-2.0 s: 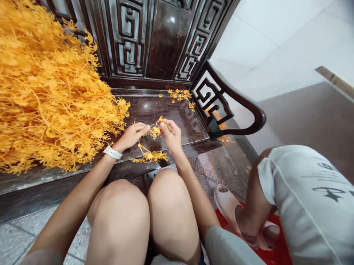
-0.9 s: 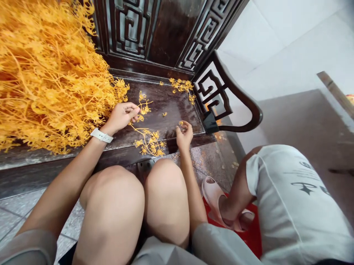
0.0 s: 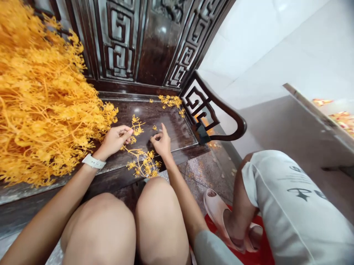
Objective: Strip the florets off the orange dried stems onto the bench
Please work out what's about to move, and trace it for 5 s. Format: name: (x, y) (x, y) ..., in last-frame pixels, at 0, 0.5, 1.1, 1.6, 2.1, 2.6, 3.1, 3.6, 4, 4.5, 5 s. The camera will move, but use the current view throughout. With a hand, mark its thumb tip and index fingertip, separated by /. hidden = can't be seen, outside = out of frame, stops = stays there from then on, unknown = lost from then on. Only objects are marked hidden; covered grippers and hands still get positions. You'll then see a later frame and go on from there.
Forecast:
orange branched stem with florets: (137, 151) (138, 147) (134, 153) (132, 150) (134, 153) (136, 156) (136, 160) (131, 152) (134, 155) (133, 156) (135, 148)
left hand: (136, 131)/(133, 134) (138, 130)/(135, 133) (138, 129)/(133, 135) (132, 124)/(130, 129) (133, 127)/(131, 130) (141, 133)/(138, 138) (144, 140)/(137, 147) (132, 125)/(130, 130) (135, 127)/(133, 132) (138, 128)/(138, 132) (139, 129)/(139, 134)
right hand: (154, 136)/(159, 124) (144, 129)/(140, 131) (135, 137)/(139, 144) (160, 145)/(159, 152) (168, 148)/(171, 147) (163, 151)/(164, 146) (140, 136)/(140, 137) (160, 142)/(165, 136) (156, 147)/(166, 133) (146, 144)/(147, 140) (140, 137)/(138, 139)

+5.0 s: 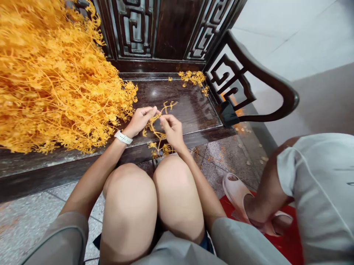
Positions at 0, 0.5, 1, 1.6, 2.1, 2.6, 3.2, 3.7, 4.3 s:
orange branched stem with florets: (157, 129) (161, 129) (158, 125) (160, 125) (162, 124) (162, 121) (160, 129) (155, 126) (155, 126)
left hand: (160, 109)/(160, 116) (159, 117)/(155, 121) (153, 108)/(148, 111) (151, 109)/(147, 115) (160, 115)/(155, 119) (159, 108)/(158, 121) (160, 114)/(155, 117) (151, 106)/(147, 110) (154, 105)/(150, 109)
right hand: (160, 118)/(159, 120) (170, 118)/(171, 122) (183, 121)/(185, 120) (184, 140)/(197, 124) (167, 130)/(167, 124) (163, 118)/(159, 120) (156, 137)/(158, 146) (189, 119)/(187, 125) (211, 121)/(212, 115)

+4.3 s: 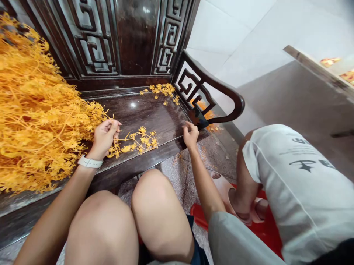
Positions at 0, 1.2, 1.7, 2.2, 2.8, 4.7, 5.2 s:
orange branched stem with florets: (127, 141) (118, 143) (124, 144) (122, 137) (123, 138) hidden (116, 124)
left hand: (121, 121)/(119, 125) (111, 115)/(118, 125) unknown
right hand: (184, 126)/(184, 121) (130, 127)/(129, 129) (144, 141)/(136, 144) (163, 131)/(163, 127) (149, 144)/(158, 128) (114, 165)/(117, 166) (167, 112)/(169, 108)

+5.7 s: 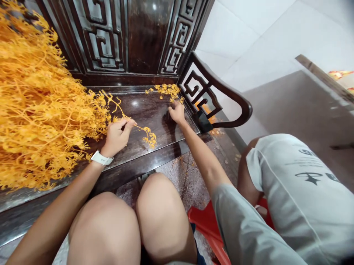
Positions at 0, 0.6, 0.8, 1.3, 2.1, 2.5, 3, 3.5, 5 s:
orange branched stem with florets: (126, 120) (131, 122) (132, 125) (130, 124) (139, 131) (131, 132) (124, 127) (128, 129) (120, 134)
left hand: (133, 120)/(135, 126) (135, 118)/(130, 130) (136, 121)/(131, 132) (130, 119)/(124, 129) (137, 129)/(134, 136) (127, 126)/(125, 132) (116, 125)/(115, 129) (122, 125)/(121, 128) (114, 124)/(114, 127)
right hand: (169, 108)/(169, 104) (142, 131)/(140, 130) (141, 139)/(137, 140) (162, 141)/(165, 136) (180, 124)/(178, 132) (141, 138)/(143, 136) (142, 124)/(148, 127) (144, 126)/(156, 129) (133, 138)/(130, 129)

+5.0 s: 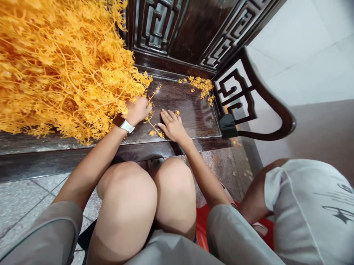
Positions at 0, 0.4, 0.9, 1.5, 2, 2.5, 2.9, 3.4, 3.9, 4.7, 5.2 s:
orange branched stem with florets: (149, 116) (148, 116) (149, 115) (162, 104) (167, 113) (158, 105) (160, 104) (163, 104) (159, 102) (159, 103) (165, 93)
left hand: (147, 105)/(145, 108) (147, 106)/(145, 109) (149, 105)/(147, 110) (164, 101)/(159, 109) (166, 111)/(159, 115) (162, 103)/(156, 108) (163, 103)/(157, 108) (168, 98)/(158, 104) (161, 101)/(156, 107) (158, 96)/(151, 100) (165, 75)/(151, 88)
right hand: (159, 123)/(157, 114) (181, 124)/(184, 117) (180, 118)/(181, 114) (189, 120)/(183, 124) (232, 133)/(224, 132) (198, 140)/(205, 132) (198, 137)/(204, 131) (186, 121)/(181, 117) (204, 177)/(193, 177) (202, 126)/(214, 115) (201, 128)/(199, 124)

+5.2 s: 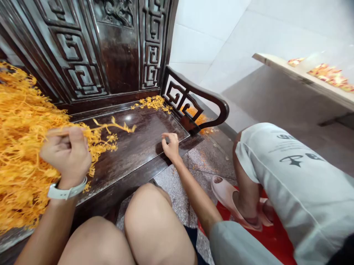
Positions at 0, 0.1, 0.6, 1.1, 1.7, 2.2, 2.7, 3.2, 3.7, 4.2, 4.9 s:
orange branched stem with florets: (97, 131) (88, 113) (87, 86) (137, 131) (127, 136) (128, 139) (118, 139) (125, 143) (129, 143) (128, 143) (116, 137)
left hand: (83, 119)/(82, 132) (64, 102)/(67, 118) (80, 74)/(103, 95) (130, 121)/(135, 124) (126, 132)/(126, 132) (125, 136)/(126, 139) (115, 135)/(116, 138) (125, 139)/(126, 142) (132, 141)/(132, 144) (129, 136)/(130, 140) (112, 130)/(112, 134)
right hand: (165, 138)/(162, 135) (159, 137)/(156, 135) (125, 134)/(128, 119) (150, 131)/(148, 127) (152, 129)/(152, 130) (157, 131)/(159, 131) (162, 141)/(165, 135) (162, 149)/(168, 134) (161, 147)/(160, 145) (143, 139)/(144, 146) (160, 133)/(154, 130)

